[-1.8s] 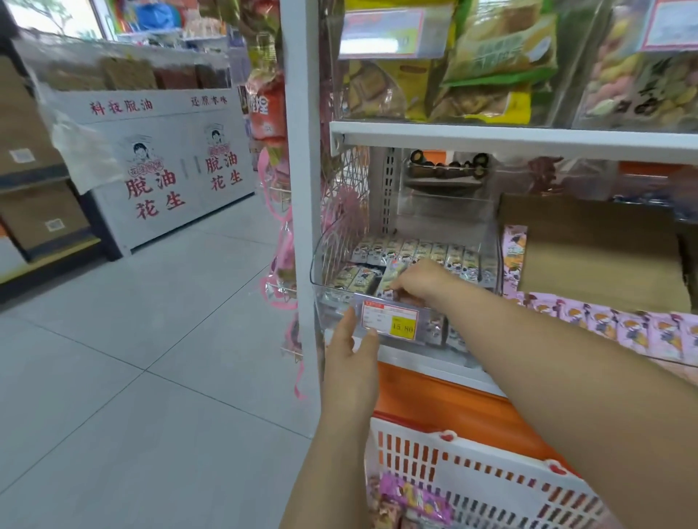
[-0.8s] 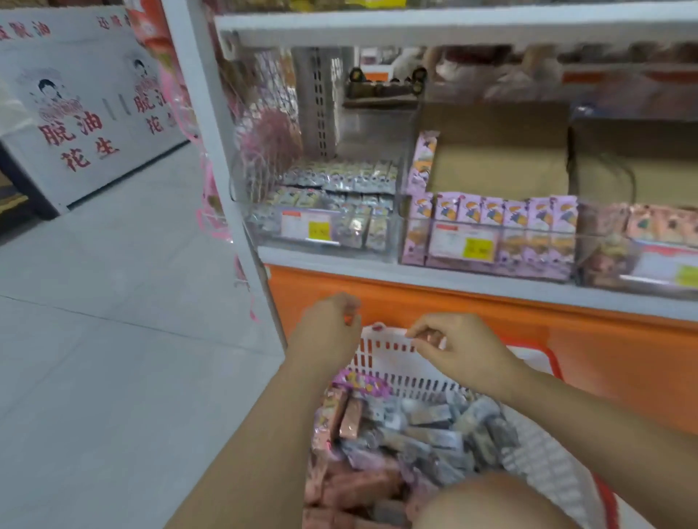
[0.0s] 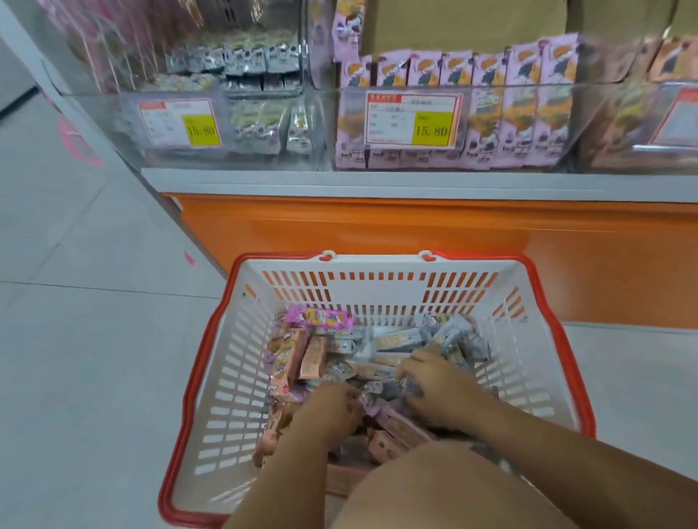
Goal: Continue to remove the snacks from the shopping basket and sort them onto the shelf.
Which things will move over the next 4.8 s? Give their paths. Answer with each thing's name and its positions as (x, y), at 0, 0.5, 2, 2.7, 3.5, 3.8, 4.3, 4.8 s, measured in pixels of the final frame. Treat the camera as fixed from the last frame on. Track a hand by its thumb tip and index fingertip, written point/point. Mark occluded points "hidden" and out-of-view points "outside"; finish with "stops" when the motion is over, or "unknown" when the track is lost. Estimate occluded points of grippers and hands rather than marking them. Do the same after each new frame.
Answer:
pink snack bar: (399, 425) (392, 411) outside outside (383, 4) stops
pink snack bar: (331, 404) (331, 404) (331, 404) (331, 404) (331, 404) (331, 404) (328, 399) (338, 355)
left hand: (352, 403)/(352, 408) (357, 387)/(361, 366) (468, 56)/outside (353, 113)/(335, 47) (325, 127)/(346, 80) (256, 271)/(271, 255) (240, 376)/(259, 363) (251, 356)/(267, 345)
right hand: (403, 389)/(393, 371) (406, 409)/(399, 394) (593, 13)/(491, 71) outside (376, 17)/outside (360, 280)/(351, 283) (360, 402)/(359, 396) (364, 355)/(338, 333)

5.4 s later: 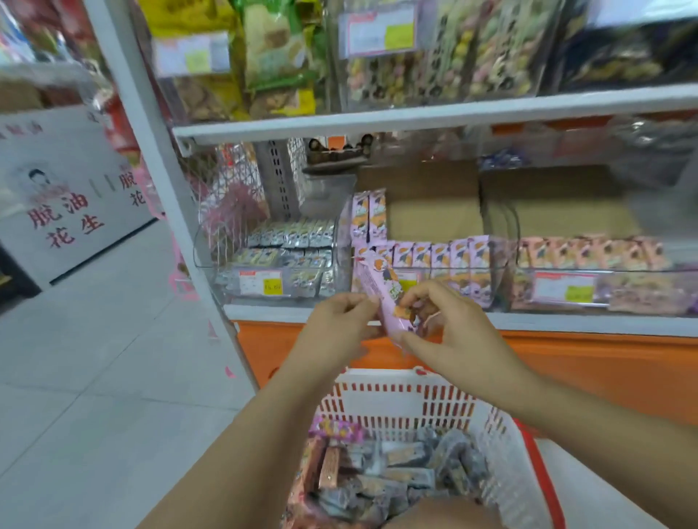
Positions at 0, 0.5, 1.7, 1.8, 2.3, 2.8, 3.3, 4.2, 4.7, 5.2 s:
pink snack bar: (385, 294) (399, 210) (395, 218) stops
peach snack bar: (309, 467) (309, 467) (309, 467) (309, 467) (310, 456) (336, 429) (436, 355) (533, 205) (505, 215) (505, 213)
left hand: (378, 294)/(386, 312) (369, 275)/(370, 254) (283, 387)/(293, 381) (272, 408)/(283, 400) (306, 465)/(302, 443) (323, 441)/(334, 399) (416, 351)/(427, 315) (513, 266)/(531, 238) (509, 273)/(529, 241) (504, 285)/(527, 239)
right hand: (391, 332)/(398, 313) (397, 228)/(405, 218) (353, 387)/(347, 389) (353, 402)/(347, 403) (370, 452)/(364, 447) (351, 429)/(342, 394) (440, 376)/(454, 365) (534, 206)/(549, 208) (526, 232)/(504, 212) (548, 243)/(552, 234)

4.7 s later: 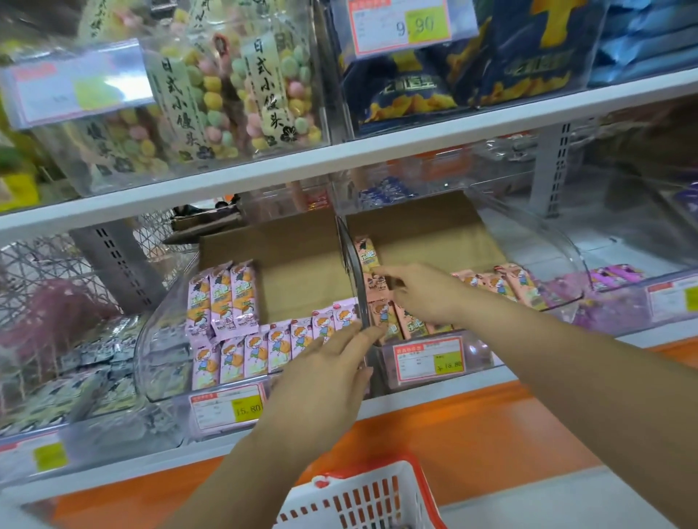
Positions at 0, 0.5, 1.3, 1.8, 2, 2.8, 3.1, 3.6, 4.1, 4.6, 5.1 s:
peach snack bar: outside outside outside outside outside outside outside (416, 392) (403, 247) (390, 263) (392, 264)
left hand: (371, 356)/(386, 309) (370, 372)/(382, 309) outside outside outside outside outside (410, 383)/(427, 399) (397, 356)/(374, 304) (403, 370)/(379, 315) (383, 378)/(376, 340)
right hand: (392, 287)/(367, 266) (413, 300)/(422, 281) outside outside outside outside outside (410, 443)/(428, 403) (402, 261)/(400, 237) (395, 272)/(392, 262) (387, 350)/(367, 333)

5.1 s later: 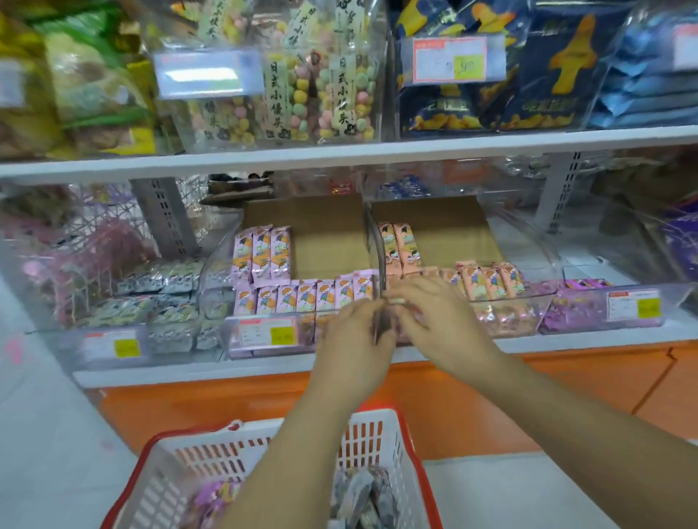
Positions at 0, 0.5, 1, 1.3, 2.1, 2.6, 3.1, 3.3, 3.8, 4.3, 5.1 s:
peach snack bar: outside outside outside outside (296, 353) (456, 233) (424, 242) stops
left hand: (391, 323)/(389, 297) (222, 417)/(227, 398) outside outside (286, 381)/(273, 354) (433, 303)/(415, 258) (396, 304)/(402, 299) (395, 307)/(401, 302) (393, 313)/(402, 291) (314, 385)/(329, 371) outside
right hand: (398, 303)/(383, 291) (281, 438)/(271, 426) (294, 478)/(282, 456) (306, 495)/(294, 472) (275, 378)/(290, 383) (452, 247)/(463, 238) (427, 243)/(435, 234) (432, 252)/(421, 243) (437, 280)/(444, 278) (398, 320)/(395, 306) (281, 512)/(274, 507)

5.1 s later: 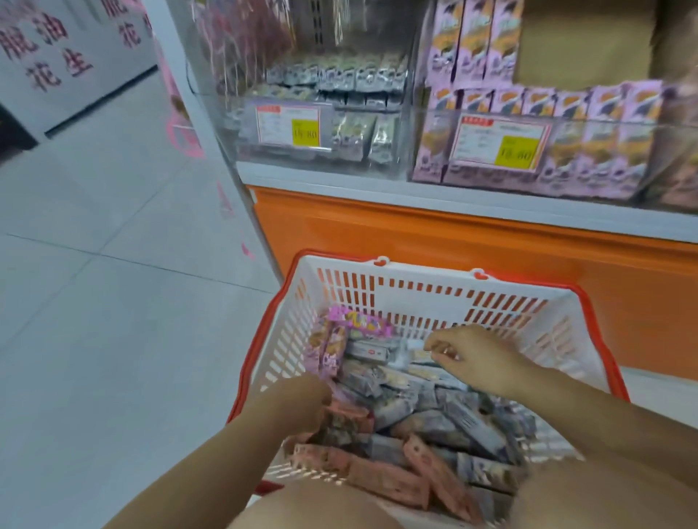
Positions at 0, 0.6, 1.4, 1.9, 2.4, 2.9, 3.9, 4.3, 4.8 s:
peach snack bar: (347, 416) (368, 335) outside outside outside outside hidden hidden outside
peach snack bar: hidden (340, 416) (340, 416) (340, 416) (340, 416) (340, 416) (340, 416) (354, 416) (445, 328)
left hand: (313, 410)/(324, 402) (363, 321)/(369, 303) outside outside outside outside (355, 355)/(363, 353) (339, 406)/(336, 401) (450, 337)/(429, 320)
right hand: (431, 352)/(418, 344) (462, 312)/(444, 302) outside outside outside outside (459, 333)/(448, 330) (473, 343)/(461, 341) (566, 301)/(551, 299)

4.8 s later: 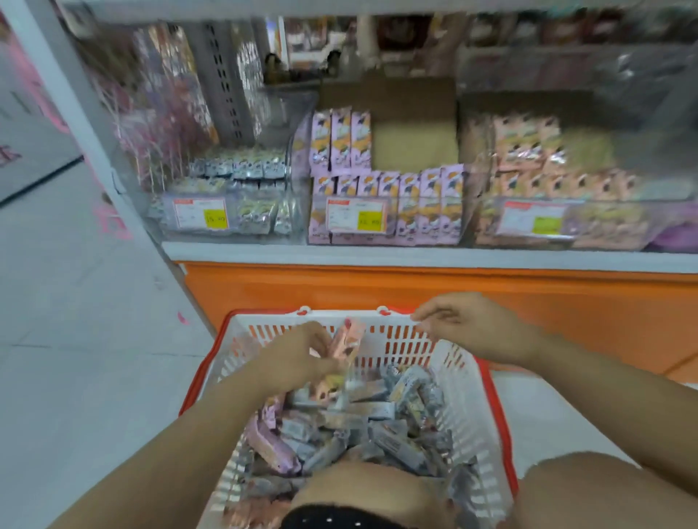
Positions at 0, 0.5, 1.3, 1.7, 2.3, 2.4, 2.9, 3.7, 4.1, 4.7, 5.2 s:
peach snack bar: (339, 358) (574, 209) (587, 127) (575, 131) (576, 138) stops
peach snack bar: (345, 470) (345, 470) (345, 470) (345, 470) (345, 470) (345, 470) (345, 470) (352, 431) (408, 343) outside (636, 113)
left hand: (347, 365)/(331, 354) (553, 214)/(543, 224) (496, 169)/(497, 122) (496, 169)/(494, 121) (494, 188)/(505, 146) (470, 222)/(477, 206) (300, 377)/(309, 373) (358, 414)/(354, 424) (382, 306)/(379, 343) (555, 180)/(543, 201) (499, 205)/(501, 194)
right hand: (416, 322)/(406, 322) (533, 271)/(577, 236) (589, 136)/(591, 133) (553, 166)/(545, 147) (564, 176)/(545, 151) (542, 210)/(525, 195) (392, 359)/(380, 356) (373, 389)/(362, 384) (411, 364)/(395, 320) (642, 240)/(675, 235) (631, 138)/(607, 134)

